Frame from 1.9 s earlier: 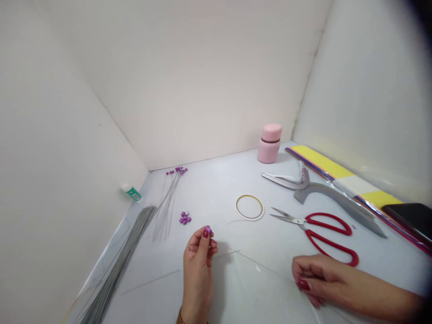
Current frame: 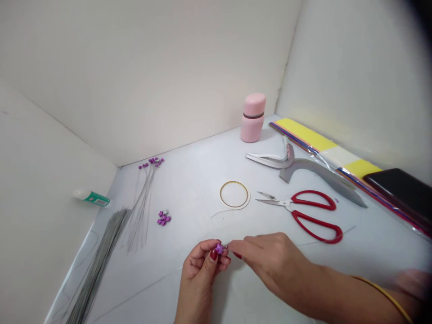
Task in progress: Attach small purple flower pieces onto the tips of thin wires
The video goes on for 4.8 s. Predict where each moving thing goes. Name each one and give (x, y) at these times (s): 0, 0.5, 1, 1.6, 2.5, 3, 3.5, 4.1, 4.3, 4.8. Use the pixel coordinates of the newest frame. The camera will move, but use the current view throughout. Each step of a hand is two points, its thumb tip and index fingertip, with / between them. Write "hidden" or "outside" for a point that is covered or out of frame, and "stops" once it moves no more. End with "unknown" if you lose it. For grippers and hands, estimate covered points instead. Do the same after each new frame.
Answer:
purple flower piece: (219, 248) (219, 248) (220, 249) (220, 250) (222, 252) (223, 252) (227, 255) (227, 252) (227, 250) (225, 249)
left hand: (219, 247)/(219, 243) (219, 250)/(215, 245) (220, 250)/(216, 245) (219, 250)/(216, 245) (225, 252)/(225, 253) (227, 253)/(226, 252) (230, 259)/(230, 255) (229, 256)/(228, 251) (229, 255)/(227, 251) (225, 251)/(222, 246)
right hand: (245, 255)/(230, 255) (244, 256)/(235, 260) (243, 255)/(234, 259) (244, 254)/(235, 258) (246, 255)/(240, 261) (247, 256)/(241, 262) (242, 255)/(229, 252) (240, 250)/(233, 252) (241, 249)/(232, 250) (240, 244)/(230, 247)

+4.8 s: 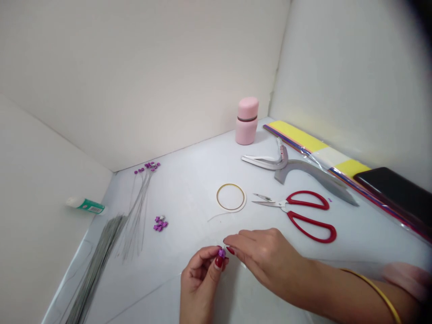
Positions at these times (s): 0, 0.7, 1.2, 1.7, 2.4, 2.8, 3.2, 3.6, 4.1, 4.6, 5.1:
purple flower piece: (221, 253) (221, 253) (212, 247) (212, 249) (218, 249) (218, 250) (216, 248) stops
left hand: (222, 255)/(219, 250) (220, 254)/(217, 249) (212, 249)/(211, 244) (211, 249)/(211, 244) (217, 255)/(219, 250) (215, 254)/(218, 250) (213, 255)/(214, 249) stops
right hand: (237, 248)/(227, 251) (235, 235)/(233, 245) (248, 242)/(245, 248) (244, 238)/(245, 249) (224, 264)/(228, 268) (225, 271)/(226, 274) (220, 263)/(226, 275) (220, 263)/(224, 271) (227, 269)/(231, 283) (221, 269)/(226, 280) (221, 268)/(222, 274)

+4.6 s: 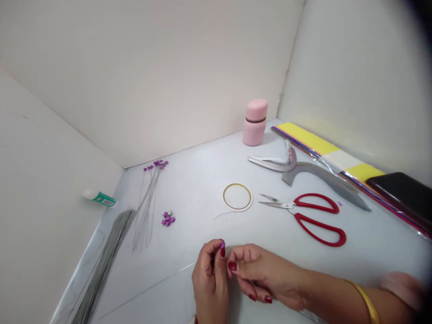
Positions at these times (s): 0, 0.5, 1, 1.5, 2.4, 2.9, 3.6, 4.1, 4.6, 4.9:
purple flower piece: (222, 246) (221, 245) (223, 246) (216, 240) (224, 242) (217, 239) (216, 239) (232, 249) stops
thin gray wire: hidden hidden hidden (271, 271) (278, 213) (277, 217) (303, 234) (317, 263) (316, 258) (316, 257)
left hand: (221, 249)/(220, 246) (220, 250)/(220, 244) (219, 251)/(221, 245) (215, 240)/(216, 238) (222, 242)/(222, 239) (216, 240)/(215, 236) (213, 240)/(215, 237) (230, 249)/(230, 245) stops
right hand: (228, 264)/(232, 275) (228, 263)/(228, 269) (226, 263)/(228, 269) (233, 250)/(230, 260) (262, 178)/(261, 178) (295, 180)/(304, 163) (251, 236)/(248, 243) (250, 255)/(241, 262) stops

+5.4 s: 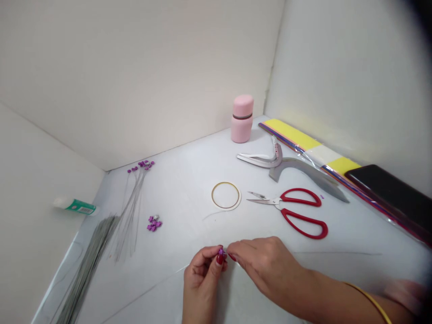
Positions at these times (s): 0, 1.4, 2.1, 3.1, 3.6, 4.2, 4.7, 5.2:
left hand: (222, 255)/(222, 250) (224, 256)/(225, 250) (225, 254)/(225, 251) (225, 255)/(225, 252) (226, 256)/(227, 252) (227, 256)/(228, 254) (222, 252)/(218, 242) (218, 249)/(219, 242)

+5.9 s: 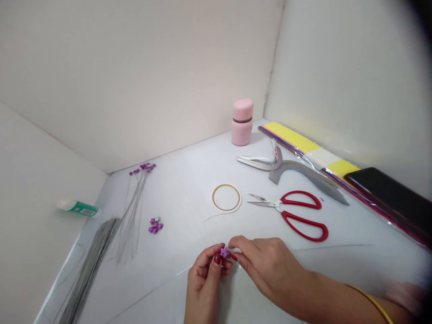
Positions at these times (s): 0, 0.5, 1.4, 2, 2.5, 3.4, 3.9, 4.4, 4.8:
purple flower piece: (223, 253) (223, 255) (221, 253) (218, 245) (217, 246) (219, 248) (217, 247) (217, 251) (217, 254)
thin gray wire: (298, 249) (298, 251) (292, 246) (286, 248) (298, 246) (303, 255) (298, 251) (295, 250) (290, 250)
purple flower piece: hidden hidden hidden hidden (153, 227) (214, 249) (214, 249) (214, 252) (215, 257)
left hand: (220, 253)/(224, 246) (222, 255)/(227, 250) (220, 252)/(224, 249) (170, 244)/(176, 241) (160, 229)/(168, 224) (215, 250)/(212, 245) (215, 250)/(213, 243) (220, 252)/(215, 246) (222, 257)/(215, 251)
right hand: (240, 252)/(233, 254) (240, 258)/(236, 262) (237, 253)/(233, 256) (236, 247)/(230, 255) (233, 246)/(228, 254) (234, 247)/(225, 251) (233, 249)/(226, 256) (232, 252)/(229, 261) (233, 257)/(224, 260)

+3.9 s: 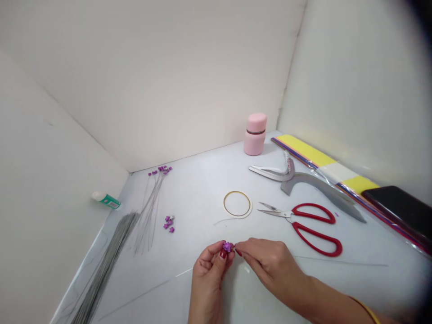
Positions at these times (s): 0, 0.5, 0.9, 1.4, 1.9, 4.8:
purple flower piece: (228, 247) (228, 250) (228, 252) (229, 254) (228, 253) (237, 180)
thin gray wire: (308, 258) (304, 256) (299, 255) (298, 255) (298, 255) (227, 246)
left hand: (226, 249)/(224, 243) (231, 250)/(226, 246) (233, 255)/(226, 250) (233, 256)/(226, 252) (230, 254)/(215, 239) unknown
right hand: (243, 250)/(236, 256) (243, 253)/(239, 261) (244, 257)/(235, 259) (244, 260)/(235, 264) (244, 258)/(235, 261) (222, 214)/(222, 220)

